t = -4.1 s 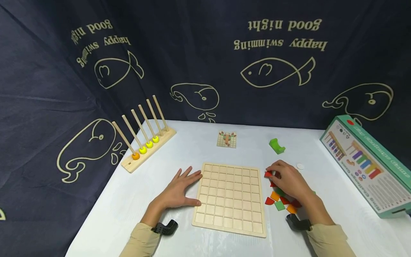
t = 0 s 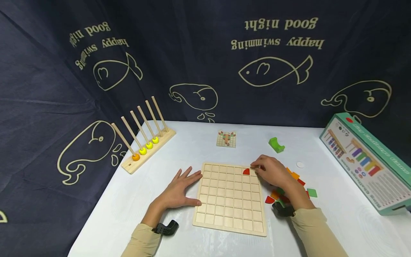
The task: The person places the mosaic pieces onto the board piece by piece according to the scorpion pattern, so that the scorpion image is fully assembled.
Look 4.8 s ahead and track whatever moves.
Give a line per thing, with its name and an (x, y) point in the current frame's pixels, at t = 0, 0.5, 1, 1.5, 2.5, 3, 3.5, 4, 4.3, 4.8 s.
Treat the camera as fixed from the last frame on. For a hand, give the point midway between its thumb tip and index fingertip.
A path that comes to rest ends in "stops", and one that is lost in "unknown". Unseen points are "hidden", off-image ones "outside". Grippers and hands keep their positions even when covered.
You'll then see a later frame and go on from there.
red quarter-circle tile: (291, 181) (291, 181) (291, 181) (291, 181) (291, 181) (291, 181) (292, 181) (292, 181) (288, 179) (279, 179)
right hand: (254, 169) (269, 171) (281, 177) (289, 180) (290, 182) (291, 182) (293, 184) (291, 184) (288, 183) (279, 183)

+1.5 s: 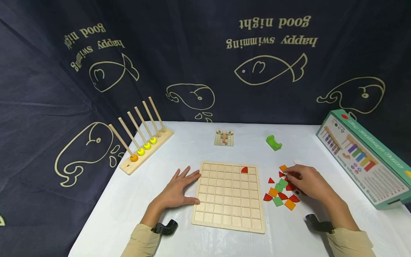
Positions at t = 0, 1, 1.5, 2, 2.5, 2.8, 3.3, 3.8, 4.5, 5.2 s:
red quarter-circle tile: (288, 178) (288, 178) (288, 178) (289, 178) (289, 178) (286, 176) (277, 176) (268, 176) (255, 176) (252, 178)
right hand: (287, 177) (287, 179) (289, 179) (290, 181) (288, 181) (285, 180) (276, 181) (268, 178) (256, 179) (252, 179)

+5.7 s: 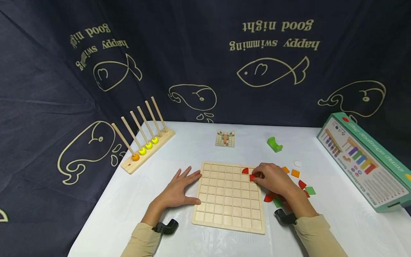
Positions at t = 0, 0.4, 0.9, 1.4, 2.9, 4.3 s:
green square tile: (283, 185) (283, 185) (283, 185) (283, 185) (274, 180) (246, 178)
right hand: (254, 179) (255, 180) (267, 175) (281, 181) (276, 183) (248, 180)

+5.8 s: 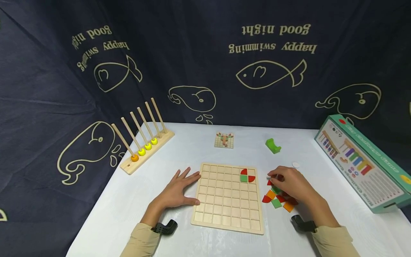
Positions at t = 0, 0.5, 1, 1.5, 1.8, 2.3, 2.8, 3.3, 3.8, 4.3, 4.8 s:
white round eye tile: (295, 164) (295, 164) (296, 165) (296, 164) (296, 166) (296, 167) (290, 167) (281, 167) (273, 167) stops
right hand: (271, 180) (294, 170) (295, 167) (297, 165) (298, 167) (295, 169) (291, 169) (282, 169) (274, 169) (282, 172) (284, 175)

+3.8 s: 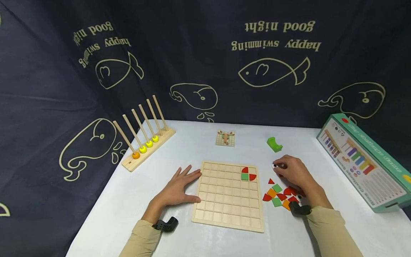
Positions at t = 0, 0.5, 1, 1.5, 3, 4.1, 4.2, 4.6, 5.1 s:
red quarter-circle tile: (266, 198) (266, 198) (266, 198) (266, 198) (268, 187) (262, 180) (260, 180) (251, 176) (239, 175)
right hand: (275, 167) (283, 171) (285, 174) (279, 181) (266, 190) (261, 183) (259, 182) (250, 178) (237, 176)

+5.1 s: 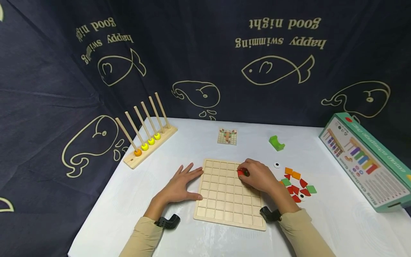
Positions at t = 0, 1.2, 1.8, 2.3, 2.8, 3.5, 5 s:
green square tile: (278, 201) (278, 201) (278, 201) (278, 201) (278, 201) (270, 192) (238, 181)
right hand: (239, 175) (255, 178) (271, 188) (279, 196) (279, 203) (271, 195) (239, 184)

